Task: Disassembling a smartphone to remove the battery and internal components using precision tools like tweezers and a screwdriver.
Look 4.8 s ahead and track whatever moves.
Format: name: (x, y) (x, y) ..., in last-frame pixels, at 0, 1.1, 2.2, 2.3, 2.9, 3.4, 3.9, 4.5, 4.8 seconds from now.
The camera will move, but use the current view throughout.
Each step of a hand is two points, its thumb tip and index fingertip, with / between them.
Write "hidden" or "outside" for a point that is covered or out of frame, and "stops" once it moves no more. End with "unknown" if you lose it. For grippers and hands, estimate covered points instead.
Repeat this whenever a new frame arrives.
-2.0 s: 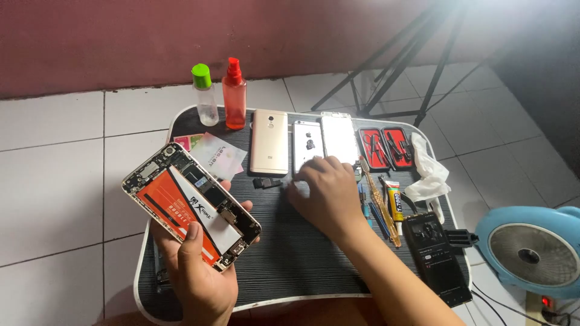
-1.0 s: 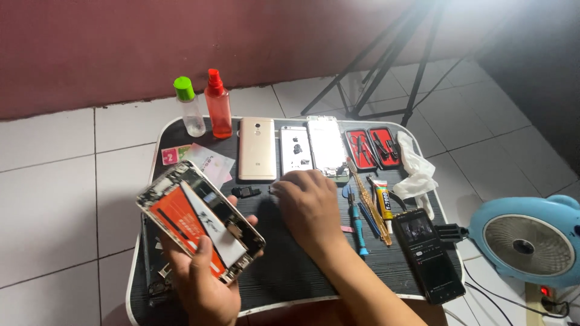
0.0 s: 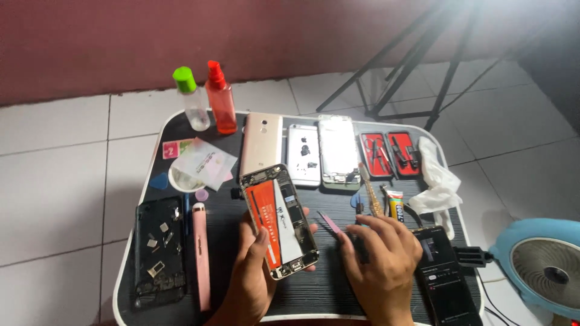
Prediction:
opened phone with orange and white battery: (279, 222) (283, 220) (276, 216) (276, 216) (269, 215) (268, 218) (261, 218) (317, 295) (298, 287)
pink tweezers: (333, 227) (336, 229) (347, 228) (346, 226) (332, 231) stops
teal precision screwdriver: (359, 206) (359, 206) (359, 206) (359, 206) (359, 206) (372, 238) (343, 246) (375, 229) (365, 230)
left hand: (264, 232)/(274, 199) (269, 230)/(277, 196) (251, 231)/(266, 187) (251, 230)/(262, 187) (245, 226)/(276, 191) (233, 225)/(281, 195) (232, 239)/(259, 192) (245, 227)/(320, 236) (265, 229)/(316, 215)
right hand: (343, 241)/(350, 233) (349, 249)/(346, 233) (348, 241)/(350, 232) (349, 241)/(349, 232) (397, 246)/(389, 221) (369, 240)/(380, 232) (348, 260)/(336, 274) (344, 239)/(354, 236) (337, 233)/(334, 217)

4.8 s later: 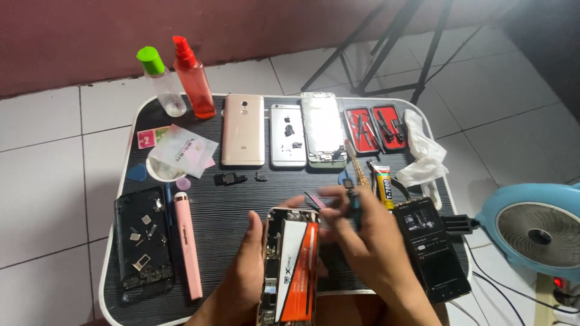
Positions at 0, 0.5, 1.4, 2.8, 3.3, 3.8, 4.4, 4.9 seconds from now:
opened phone with orange and white battery: (290, 270) (283, 259) (279, 258) (279, 256) (275, 253) (258, 240) (281, 230) (286, 283)
pink tweezers: (316, 200) (316, 200) (316, 200) (316, 200) (316, 200) (317, 266) (347, 227) (327, 220)
teal precision screwdriver: (354, 206) (357, 217) (346, 215) (341, 207) (376, 229) stops
left hand: (252, 214)/(305, 198) (242, 206)/(290, 187) (222, 205)/(283, 187) (221, 205)/(283, 187) (213, 203)/(277, 183) (214, 212)/(244, 179) (192, 243)/(233, 194) (275, 239)/(324, 269)
right hand: (328, 214)/(324, 198) (354, 230)/(360, 206) (346, 222)/(357, 211) (340, 215)/(349, 201) (313, 212)/(320, 210) (333, 271)/(321, 266) (345, 229)/(328, 228) (326, 231)/(312, 232)

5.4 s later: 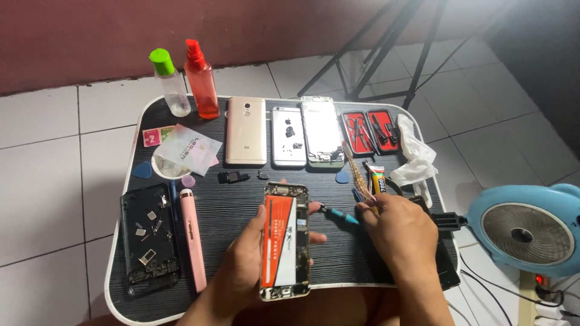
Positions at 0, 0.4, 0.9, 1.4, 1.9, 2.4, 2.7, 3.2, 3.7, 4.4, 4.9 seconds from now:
opened phone with orange and white battery: (285, 242) (288, 241) (293, 240) (296, 245) stops
pink tweezers: (342, 202) (348, 194) (356, 185) hidden hidden hidden hidden hidden hidden hidden hidden
dark blue plastic pry tool: (353, 191) (348, 185) (318, 178) (319, 191) (317, 195) (316, 195) (315, 195) (312, 198) (314, 198) (313, 199) (311, 202)
left hand: (261, 209)/(300, 194) (270, 210)/(297, 188) (288, 218)/(296, 176) (294, 217)/(307, 191) (291, 215)/(307, 192) (292, 215)/(307, 192) (290, 215)/(305, 191) (290, 216)/(305, 193) (291, 217)/(305, 192) stops
right hand: (362, 208)/(373, 209) (348, 202)/(346, 198) (316, 207)/(313, 190) (314, 204)/(315, 194) (316, 203)/(312, 196) (315, 202)/(313, 197) (316, 202)/(311, 197) (315, 201)/(309, 198) (316, 203)/(313, 198) (313, 208)/(314, 197) (312, 210)/(313, 200)

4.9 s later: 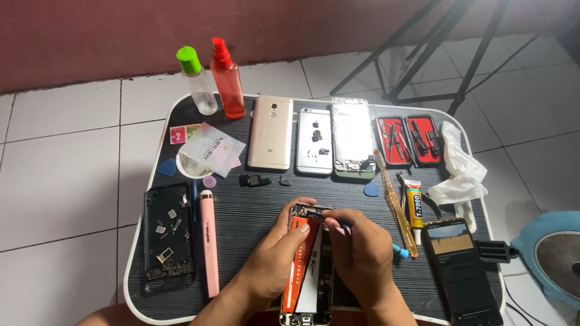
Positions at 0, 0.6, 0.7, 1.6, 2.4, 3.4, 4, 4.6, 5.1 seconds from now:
pink tweezers: hidden hidden hidden hidden (365, 225) (353, 274) (340, 280) stops
dark blue plastic pry tool: (326, 218) (324, 215) (324, 214) (324, 216) (347, 207) (350, 249) stops
left hand: (302, 229)/(319, 201) (304, 230)/(324, 202) (304, 229)/(326, 200) (306, 230)/(324, 198) (301, 228)/(323, 197) (293, 228)/(311, 194) (294, 231)/(308, 191) (291, 226)/(311, 193) (290, 226)/(310, 192)
right hand: (328, 225)/(330, 215) (332, 222)/(327, 214) (332, 219)/(328, 214) (333, 216)/(327, 213) (355, 226)/(354, 202) (358, 292)/(353, 271) (359, 306)/(349, 278) (347, 302)/(343, 278) (348, 298)/(345, 278)

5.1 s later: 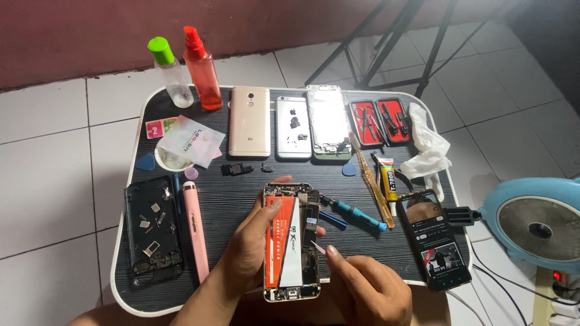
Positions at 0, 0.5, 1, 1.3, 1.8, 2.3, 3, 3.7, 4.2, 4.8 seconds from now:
opened phone with orange and white battery: (291, 243) (293, 241) (291, 239) (289, 235) (284, 234) (283, 233) (286, 229) (287, 227) (291, 233) (289, 234)
pink tweezers: (326, 253) (330, 252) (331, 247) (335, 256) (319, 251) (315, 252) (325, 251) (332, 262) (358, 244) (429, 249)
left hand: (276, 206)/(292, 175) (280, 207)/(293, 174) (281, 208)/(291, 174) (278, 208)/(286, 172) (281, 211)/(280, 171) (286, 217)/(281, 169) (294, 235)/(309, 208) (295, 233)/(308, 206) (297, 238)/(313, 214) (290, 222)/(307, 214)
right hand: (333, 270)/(330, 252) (332, 273)/(332, 252) (336, 267)/(334, 246) (340, 284)/(336, 253) (326, 267)/(325, 247) (320, 268)/(321, 248) (329, 271)/(331, 246) (332, 266)/(334, 244) (356, 254)/(353, 234) (427, 245)/(417, 220)

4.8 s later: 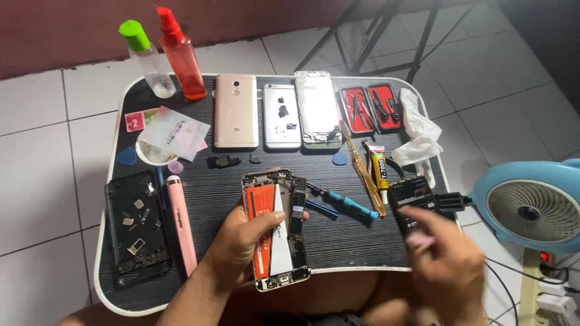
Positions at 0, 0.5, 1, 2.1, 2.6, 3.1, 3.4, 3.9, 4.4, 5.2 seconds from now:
opened phone with orange and white battery: (276, 230) (276, 230) (277, 232) (268, 228) (267, 224) (269, 223) (271, 223) (269, 222) stops
pink tweezers: (420, 241) (446, 215) (374, 233) (306, 261) (310, 258) (308, 256) (306, 256) (308, 252) (305, 248) (301, 246)
left hand: (277, 218)/(295, 209) (276, 219)/(295, 205) (274, 214)/(291, 207) (281, 216)/(294, 197) (285, 214)/(291, 190) (290, 220)/(293, 189) (292, 227)/(293, 188) (284, 223)/(289, 187) (284, 224)/(288, 186) (282, 221)/(284, 185)
right hand: (418, 237)/(407, 212) (451, 222)/(434, 200) (373, 238)/(371, 227) (314, 273)/(311, 262) (313, 271)/(311, 252) (309, 266)/(307, 250) (306, 269)/(303, 248) (309, 263)/(314, 249) (307, 259)/(311, 246) (301, 257)/(307, 244)

